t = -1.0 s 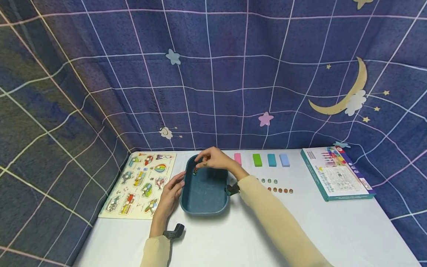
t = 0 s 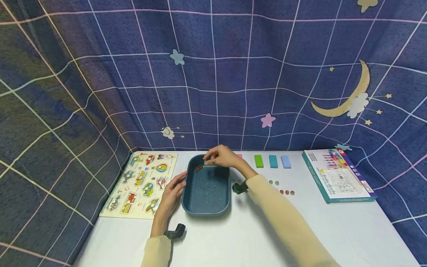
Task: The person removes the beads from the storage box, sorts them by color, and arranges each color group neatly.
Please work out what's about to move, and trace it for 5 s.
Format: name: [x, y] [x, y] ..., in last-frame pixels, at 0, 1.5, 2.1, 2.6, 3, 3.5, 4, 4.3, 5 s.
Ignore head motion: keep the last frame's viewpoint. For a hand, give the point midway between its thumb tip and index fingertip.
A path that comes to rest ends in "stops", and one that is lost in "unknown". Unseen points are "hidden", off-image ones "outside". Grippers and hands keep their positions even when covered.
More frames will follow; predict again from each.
green glass bead: [205, 163] [282, 183] stops
amber glass bead: [197, 170] [197, 170] [197, 170] [197, 172] [197, 173] [214, 158] [283, 176] [290, 184] [277, 165]
right hand: [202, 162] [278, 181] [230, 157] [193, 165] [192, 172] [209, 157] [277, 174] [286, 183] [272, 167]

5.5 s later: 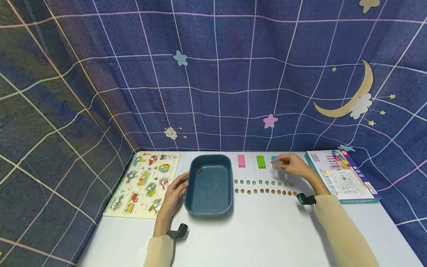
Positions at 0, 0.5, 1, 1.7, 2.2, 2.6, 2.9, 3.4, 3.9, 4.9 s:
amber glass bead: [273, 165] [291, 185] [297, 190] [301, 193] stops
red-amber glass bead: [199, 171] [199, 171] [199, 171] [199, 171] [199, 171] [199, 171] [199, 173] [220, 159] [297, 185] [306, 194]
right hand: [269, 166] [287, 183] [294, 189] [280, 171] [207, 160] [194, 170] [194, 172] [216, 160] [290, 181] [301, 192]

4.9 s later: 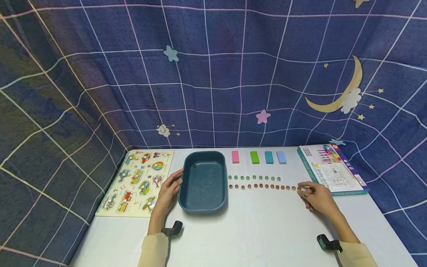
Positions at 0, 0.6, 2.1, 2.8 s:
dark amber glass bead: [194, 166] [194, 166] [204, 154] [300, 183]
right hand: [294, 187] [232, 157] [201, 154] [295, 181]

